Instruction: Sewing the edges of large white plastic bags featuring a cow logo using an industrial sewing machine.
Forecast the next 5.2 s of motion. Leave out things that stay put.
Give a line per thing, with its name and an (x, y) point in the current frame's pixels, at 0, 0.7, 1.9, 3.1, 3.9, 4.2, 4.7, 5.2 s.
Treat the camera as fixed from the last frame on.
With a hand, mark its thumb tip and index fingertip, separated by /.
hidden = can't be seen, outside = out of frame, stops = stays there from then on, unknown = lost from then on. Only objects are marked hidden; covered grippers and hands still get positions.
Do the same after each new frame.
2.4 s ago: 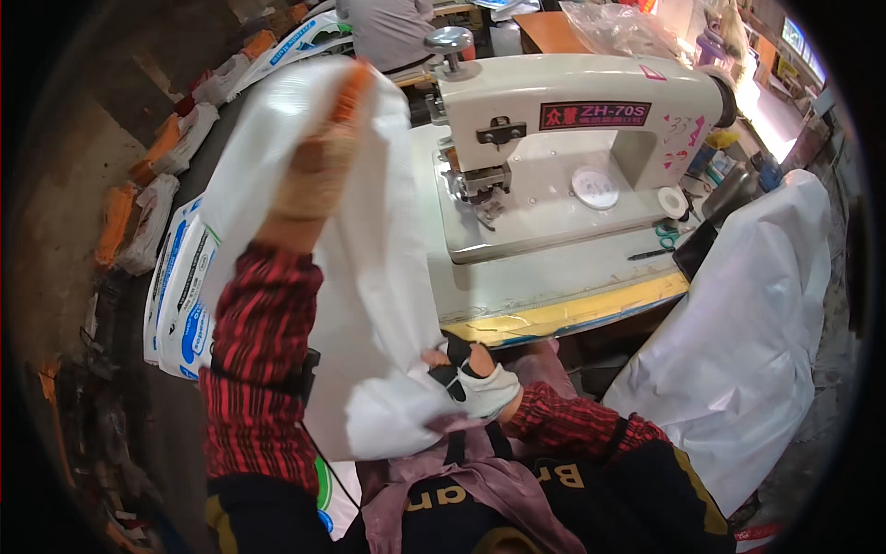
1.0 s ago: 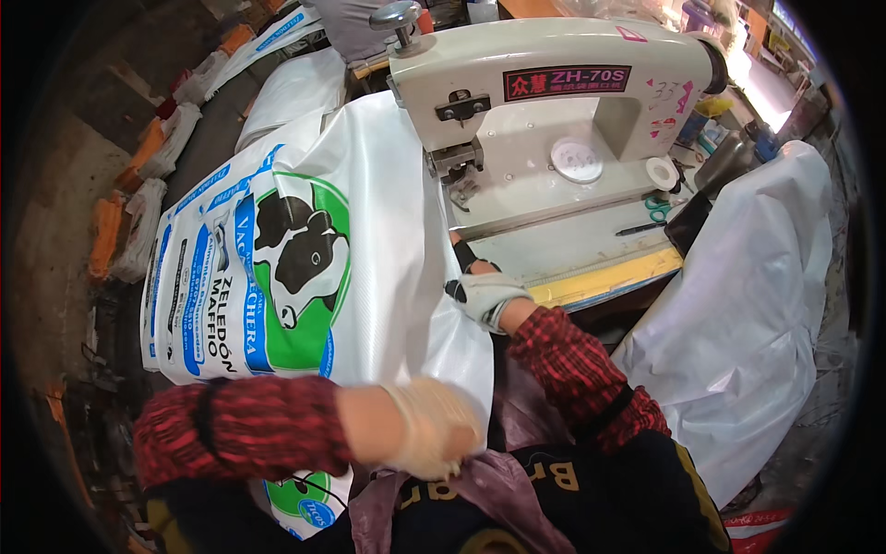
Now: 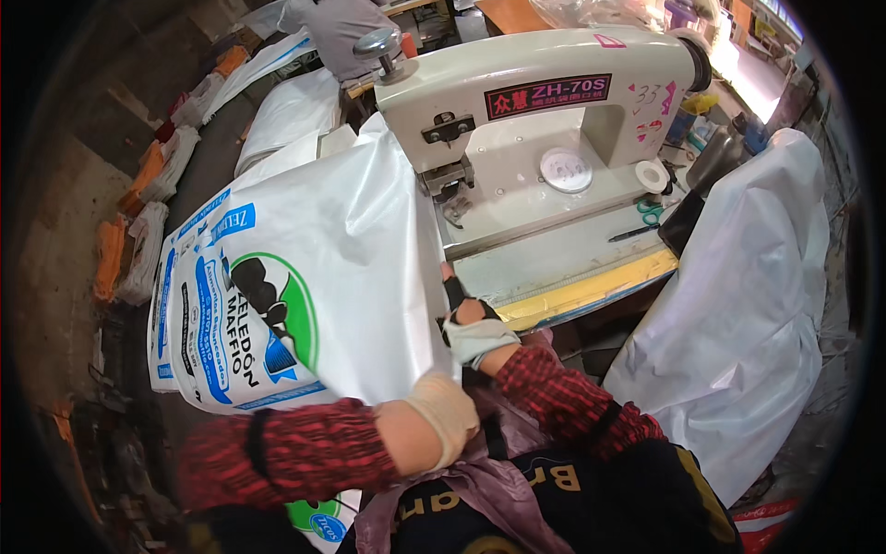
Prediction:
white plastic bag with cow logo: (312, 284) (318, 273) (301, 272) (321, 284) (249, 231) (216, 277) (163, 355) (209, 446)
left hand: (446, 441)/(448, 433) (446, 472)/(447, 461) (338, 406)/(331, 396) (477, 431)/(477, 418) (329, 255)/(328, 249) (207, 324)/(200, 301) (348, 392)/(353, 385) (170, 536)/(175, 530)
right hand: (450, 322)/(445, 285) (443, 319)/(444, 300) (446, 256)/(454, 227) (447, 282)/(472, 281) (463, 263)/(463, 263) (334, 270)/(308, 199) (394, 55)/(372, 25) (389, 65)/(387, 59)

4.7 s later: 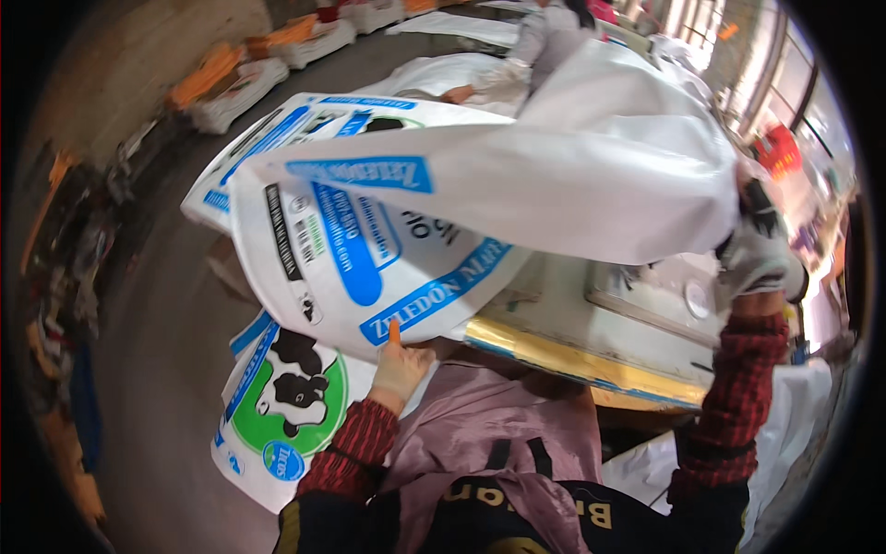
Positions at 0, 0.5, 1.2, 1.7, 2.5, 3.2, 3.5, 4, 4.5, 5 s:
white plastic bag with cow logo: (457, 201) (223, 356) (265, 408) (314, 415) (376, 451) stops
white plastic bag with cow logo: (312, 132) (312, 132) (312, 132) (312, 132) (312, 132) (415, 217) (432, 233) (412, 226) (495, 240) (517, 281)
left hand: (415, 359)/(422, 356) (86, 376)/(94, 372) (255, 535)/(264, 542) (302, 526)/(297, 535) (439, 276)/(430, 242) (474, 264)/(466, 273) (403, 211)/(398, 214) (491, 277)/(507, 246) (591, 104)/(596, 82) (581, 248)/(575, 242)
right hand: (724, 183)/(719, 154) (638, 143)/(634, 135) (440, 370)/(435, 352) (469, 352)/(479, 345) (460, 369)/(464, 366) (505, 283)/(503, 286) (524, 347)/(534, 349) (554, 279)/(552, 262) (578, 335)/(570, 323) (579, 416)/(578, 405)

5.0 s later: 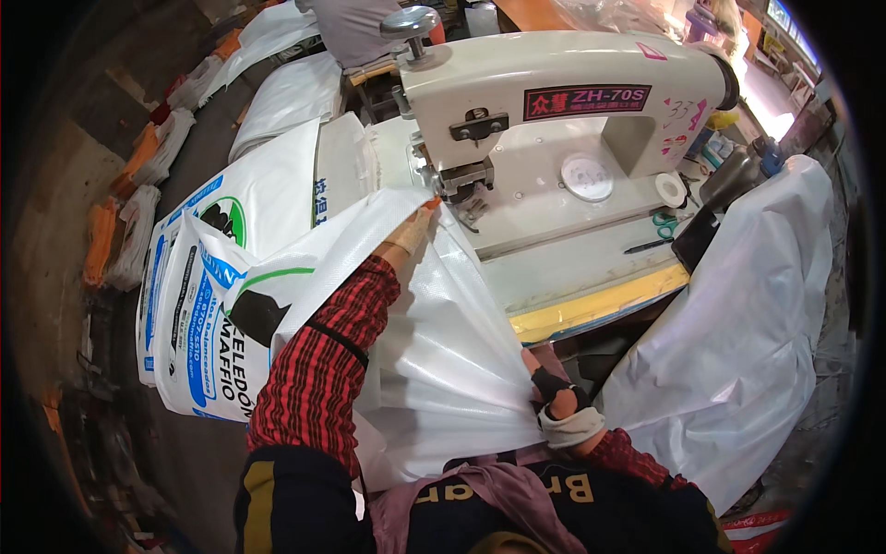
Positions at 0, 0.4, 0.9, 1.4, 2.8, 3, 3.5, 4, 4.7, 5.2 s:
white plastic bag with cow logo: (339, 312) (337, 301) (293, 304) (290, 279) (325, 285) (326, 288) (318, 271) (315, 297) (319, 296) (326, 311)
left hand: (424, 204)/(423, 197) (399, 188)/(389, 170) (432, 453)/(422, 442) (369, 395)/(360, 395) (480, 437)/(475, 425) (473, 471)/(468, 455) (386, 384)/(380, 363) (401, 530)/(397, 519) (468, 480)/(455, 471) (468, 509)/(465, 499)
right hand: (523, 385)/(519, 371) (486, 370)/(483, 357) (456, 317)/(458, 310) (453, 277)/(463, 266) (455, 309)/(451, 291) (456, 333)/(459, 318) (451, 258)/(456, 239) (444, 262)/(457, 227) (446, 295)/(450, 255) (459, 332)/(454, 300)

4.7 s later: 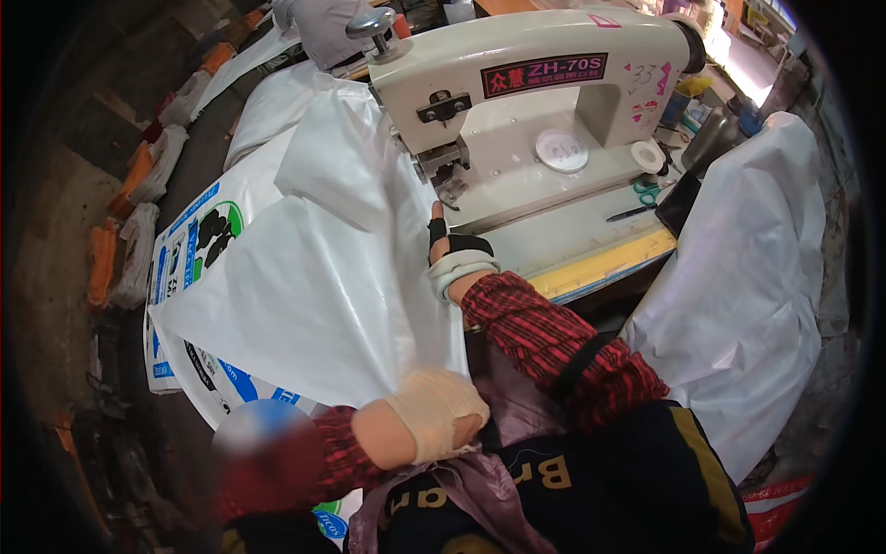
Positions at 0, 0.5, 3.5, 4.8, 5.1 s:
white plastic bag with cow logo: (318, 284) (329, 299) (241, 519) (323, 499) (323, 499)
white plastic bag with cow logo: (208, 229) (208, 229) (208, 229) (208, 229) (192, 282)
left hand: (461, 443)/(448, 435) (462, 472)/(458, 462) outside (311, 399)/(311, 405) (300, 245)/(274, 236)
right hand: (435, 270)/(437, 232) (450, 304)/(444, 275) (320, 361)/(324, 349) (404, 361)/(407, 344) (398, 401)/(411, 394)

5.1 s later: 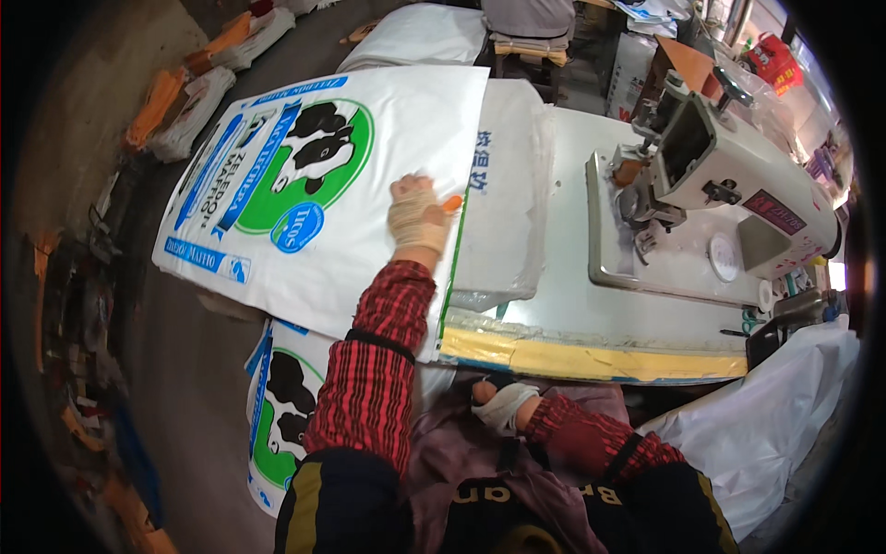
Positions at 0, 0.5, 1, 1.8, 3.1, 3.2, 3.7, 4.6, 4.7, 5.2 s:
white plastic bag with cow logo: (332, 187) (350, 213) (371, 227) (429, 207) (424, 238) (425, 238) (432, 218) (440, 233) (436, 233) (451, 202)
left hand: (451, 199)/(425, 173) (474, 256)/(465, 260) (287, 288)/(272, 310) (611, 46)/(601, 19) (589, 514)/(584, 490) (568, 511)/(565, 490) (587, 477)/(583, 458) (576, 498)/(572, 488) (574, 499)/(570, 489) (601, 305)/(613, 293)
right hand: (469, 410)/(479, 405) (503, 277)/(508, 273) (550, 259)/(561, 257) (583, 364)/(579, 347) (591, 352)/(592, 323) (580, 391)/(600, 345) (596, 301)/(606, 265) (579, 364)/(587, 325) (577, 367)/(585, 329) (604, 299)/(607, 272)

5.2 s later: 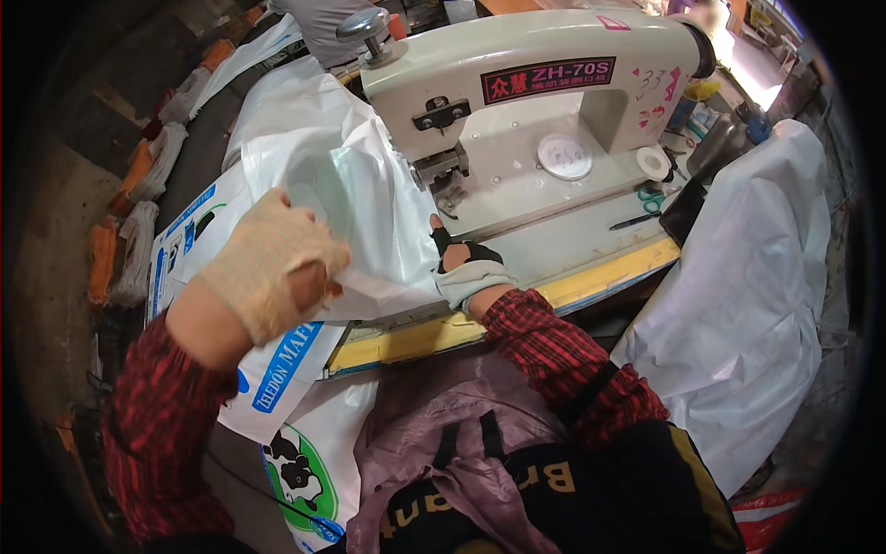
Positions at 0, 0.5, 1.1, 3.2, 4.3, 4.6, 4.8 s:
white plastic bag with cow logo: (318, 249) (301, 312) (312, 261) (227, 503) (293, 472) (276, 452) (276, 452)
left hand: (324, 297)/(322, 284) (450, 465)/(447, 457) (472, 381)/(465, 368) outside (428, 532)/(416, 526) (389, 496)/(383, 495) (315, 406)/(304, 402)
right hand: (438, 269)/(442, 242) (440, 263)/(449, 249) (438, 264)/(454, 260) (280, 255)/(277, 250) (395, 354)/(409, 349) (392, 357)/(396, 345) (403, 365)/(405, 352)

